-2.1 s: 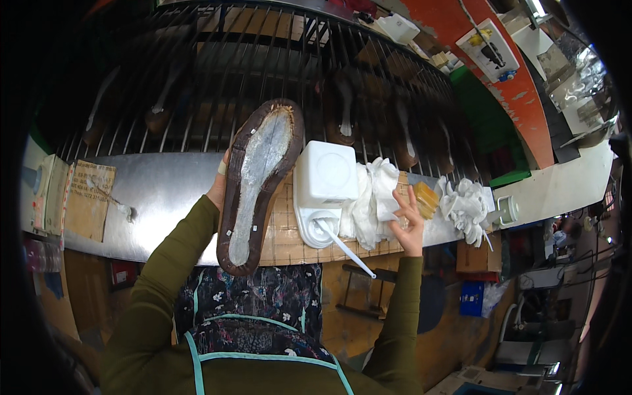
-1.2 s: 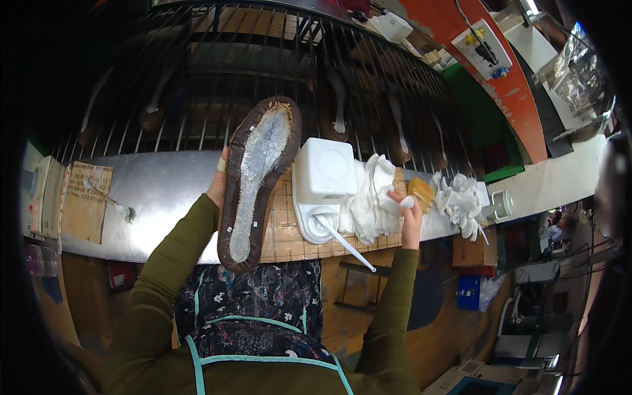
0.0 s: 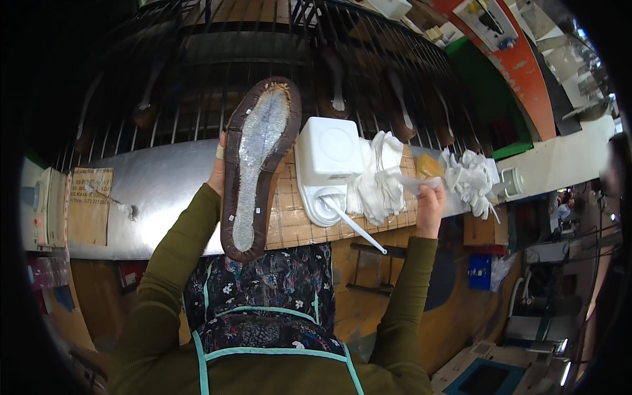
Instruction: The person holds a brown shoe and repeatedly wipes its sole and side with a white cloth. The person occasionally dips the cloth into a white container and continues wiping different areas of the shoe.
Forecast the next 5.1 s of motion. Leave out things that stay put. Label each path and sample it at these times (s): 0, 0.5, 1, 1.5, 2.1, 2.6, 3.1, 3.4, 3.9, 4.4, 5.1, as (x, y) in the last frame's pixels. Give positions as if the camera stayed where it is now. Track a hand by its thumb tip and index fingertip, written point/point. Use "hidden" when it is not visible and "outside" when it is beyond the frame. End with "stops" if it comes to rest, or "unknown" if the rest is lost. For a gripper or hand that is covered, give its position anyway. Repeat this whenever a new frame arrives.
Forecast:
brown suede shoe on a last: (256, 168) (245, 173) (341, 165) (347, 159) (342, 186) (284, 210) (276, 208) (281, 205) (268, 204) (246, 190) (245, 194)
white sole-shaped cloth piece: (417, 184) (406, 190) (388, 203) (375, 232) (366, 312) (289, 224) (276, 215) (284, 213) (269, 193) (244, 181) (239, 182)
left hand: (217, 131)/(260, 135) (252, 166)/(280, 161) (359, 172)/(370, 175) (358, 151)/(365, 157) (297, 143)/(348, 146) (232, 179)/(293, 162) (221, 183)/(271, 157) (228, 182)/(275, 160) (219, 165)/(268, 153) (194, 157)/(247, 143) (195, 155)/(251, 146)
right hand: (423, 190)/(426, 183) (412, 197)/(408, 196) (388, 207)/(390, 203) (376, 255)/(377, 252) (364, 312)/(372, 304) (310, 195)/(319, 186) (293, 179)/(308, 157) (296, 152)/(312, 144) (293, 215)/(306, 209) (254, 240)/(264, 242) (282, 283)/(255, 246)

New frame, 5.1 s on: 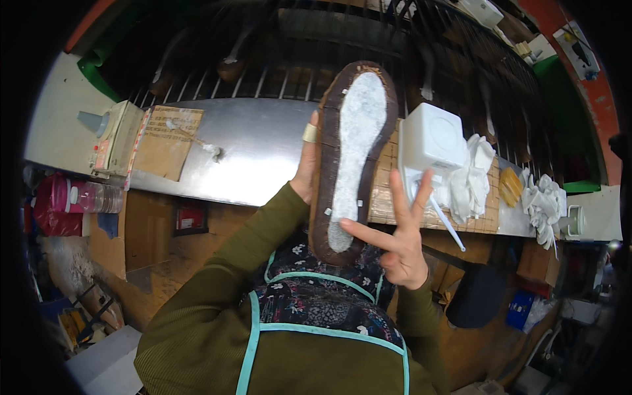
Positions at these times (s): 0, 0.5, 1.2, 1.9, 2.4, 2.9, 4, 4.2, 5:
brown suede shoe on a last: (353, 161) (368, 170) (379, 176) (367, 182) (368, 169) (375, 168) (319, 87) (312, 61) (304, 35)
white sole-shaped cloth piece: (357, 146) (371, 153) (381, 165) (376, 170) (376, 153) (381, 160) (319, 67) (316, 58) (304, 29)
white-handled glue brush: (443, 219) (440, 201) (437, 216) (412, 176) (402, 180) (411, 163) (459, 228) (467, 227) (506, 107)
left hand: (313, 110)/(365, 118) (323, 120)/(376, 131) (333, 128)/(377, 138) (330, 125)/(381, 133) (324, 109)/(380, 117) (328, 124)/(369, 129) (287, 70)/(327, 74) (284, 57)/(313, 63) (345, 86)/(359, 85)
right hand: (378, 252)/(357, 211) (444, 214)/(449, 210) (439, 223)/(431, 226) (428, 192)/(437, 180) (416, 201)/(428, 187) (417, 185)/(428, 173) (444, 236)/(448, 232) (452, 236)/(456, 233) (496, 129)/(484, 138)

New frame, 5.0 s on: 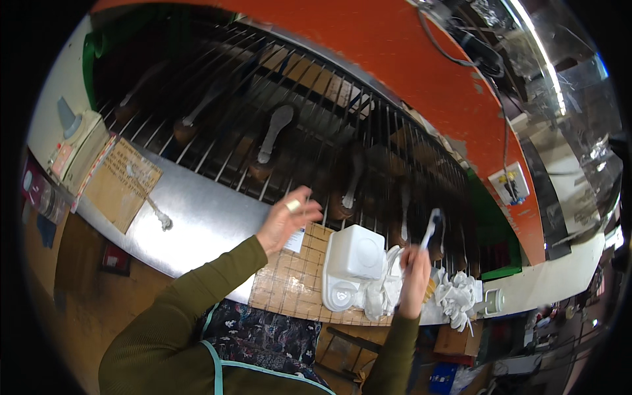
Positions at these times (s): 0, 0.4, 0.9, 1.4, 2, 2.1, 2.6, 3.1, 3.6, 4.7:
brown suede shoe on a last: (351, 184) (351, 174) (352, 188) (267, 284) (230, 246) (226, 250) (272, 265) (315, 270) (311, 280) (311, 280)
white-handled glue brush: (429, 233) (416, 250) (398, 274) (377, 298) (354, 298) (352, 300) (351, 309) (347, 326) (347, 276) (338, 298)
left hand: (293, 194)/(304, 191) (313, 210)/(333, 219) (312, 200)/(328, 228) (227, 300)/(264, 273) (253, 287)/(249, 238) (241, 280)/(233, 229) (263, 268)/(259, 232) (297, 262)/(304, 236) (282, 283)/(295, 247) (296, 271)/(299, 265)
right hand: (416, 250)/(403, 255) (335, 200)/(363, 183) (351, 177)/(363, 173) (374, 309)/(371, 297) (362, 308)/(364, 308) (361, 309)/(363, 310) (355, 315)/(350, 317) (350, 334)/(364, 331) (349, 292)/(357, 285) (344, 306)/(353, 296)

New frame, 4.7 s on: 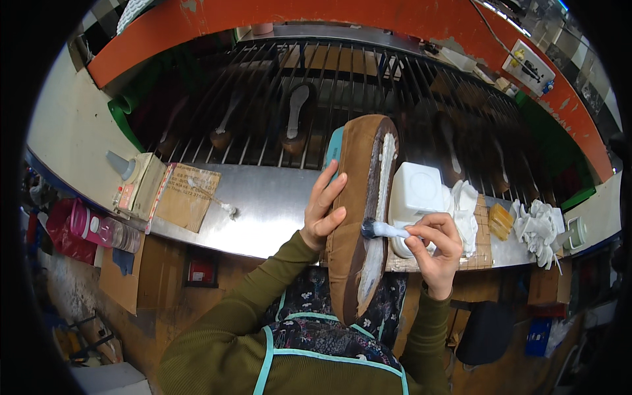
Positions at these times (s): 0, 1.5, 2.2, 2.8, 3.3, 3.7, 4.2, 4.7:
brown suede shoe on a last: (361, 217) (351, 210) (346, 206) (368, 193) (380, 192) (370, 196) (370, 235) (348, 244)
white-handled glue brush: (393, 231) (383, 261) (383, 233) (408, 240) (422, 215) (402, 185) (397, 207) (405, 242)
left hand: (347, 214)/(344, 202) (354, 206)/(339, 174) (347, 200)/(337, 169) (360, 184)/(353, 143) (376, 203)/(369, 148) (357, 252)/(373, 182) (345, 301)/(387, 261) (334, 301)/(362, 274)
right hand: (402, 239)/(408, 226) (391, 273)/(396, 264) (392, 242)/(395, 231) (412, 248)/(415, 237) (421, 223)/(426, 209) (401, 195)/(409, 178) (402, 209)/(405, 188) (415, 244)/(419, 233)

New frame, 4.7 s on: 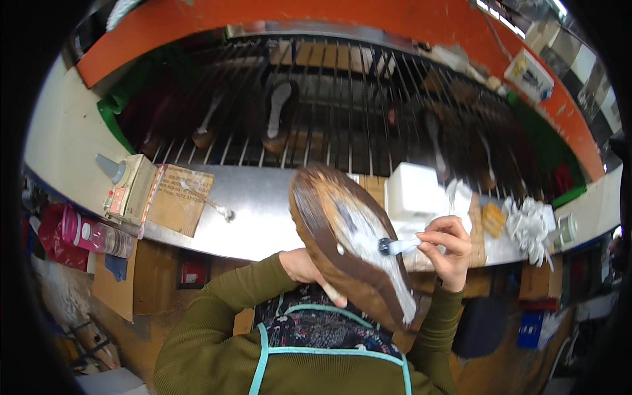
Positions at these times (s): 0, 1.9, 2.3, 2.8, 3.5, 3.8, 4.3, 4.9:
brown suede shoe on a last: (351, 247) (319, 225) (333, 234) (357, 231) (368, 232) (367, 230) (369, 231) (362, 235)
white-handled glue brush: (407, 244) (424, 264) (421, 245) (425, 252) (399, 219) (408, 187) (410, 199) (400, 230)
left hand: (339, 303)/(365, 276) (281, 188)/(329, 188) (303, 194)/(343, 196) (333, 201)/(357, 204) (355, 234)/(365, 206) (356, 242)/(363, 206) (362, 230)/(370, 204) (359, 215)/(365, 201)
right hand: (417, 246)/(421, 235) (428, 273)/(427, 268) (430, 252)/(432, 248) (430, 258)/(426, 258) (402, 230)/(406, 221) (412, 202)/(416, 192) (414, 208)/(420, 198) (405, 237)/(411, 227)

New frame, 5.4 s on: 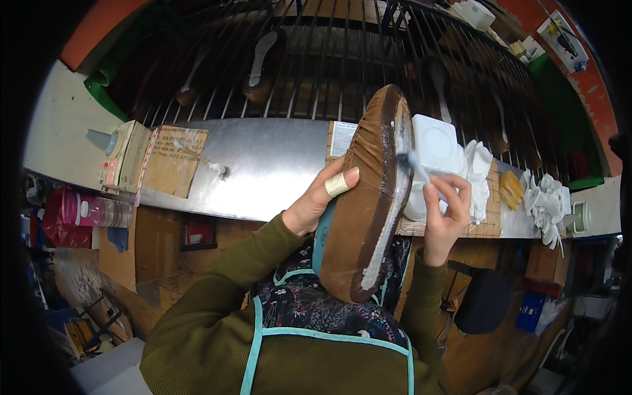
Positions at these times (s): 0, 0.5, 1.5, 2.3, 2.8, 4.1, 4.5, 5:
brown suede shoe on a last: (366, 196) (343, 190) (341, 176) (337, 179) (304, 208) (306, 253) (301, 183) (294, 147)
white-handled glue brush: (421, 171) (382, 226) (381, 229) (388, 230) (340, 224) (314, 232) (396, 148) (316, 184)
left hand: (355, 169)/(374, 159) (325, 172)/(335, 155) (331, 160)/(339, 143) (327, 128)/(348, 137) (303, 173)/(338, 170) (303, 234)/(343, 224) (273, 138)/(317, 141) (250, 121)/(291, 108)
right hand: (422, 192)/(426, 183) (386, 238)/(388, 230) (386, 236)/(389, 225) (391, 236)/(397, 222) (350, 222)/(345, 203) (327, 221)/(315, 209) (401, 168)/(399, 161) (336, 192)/(338, 180)

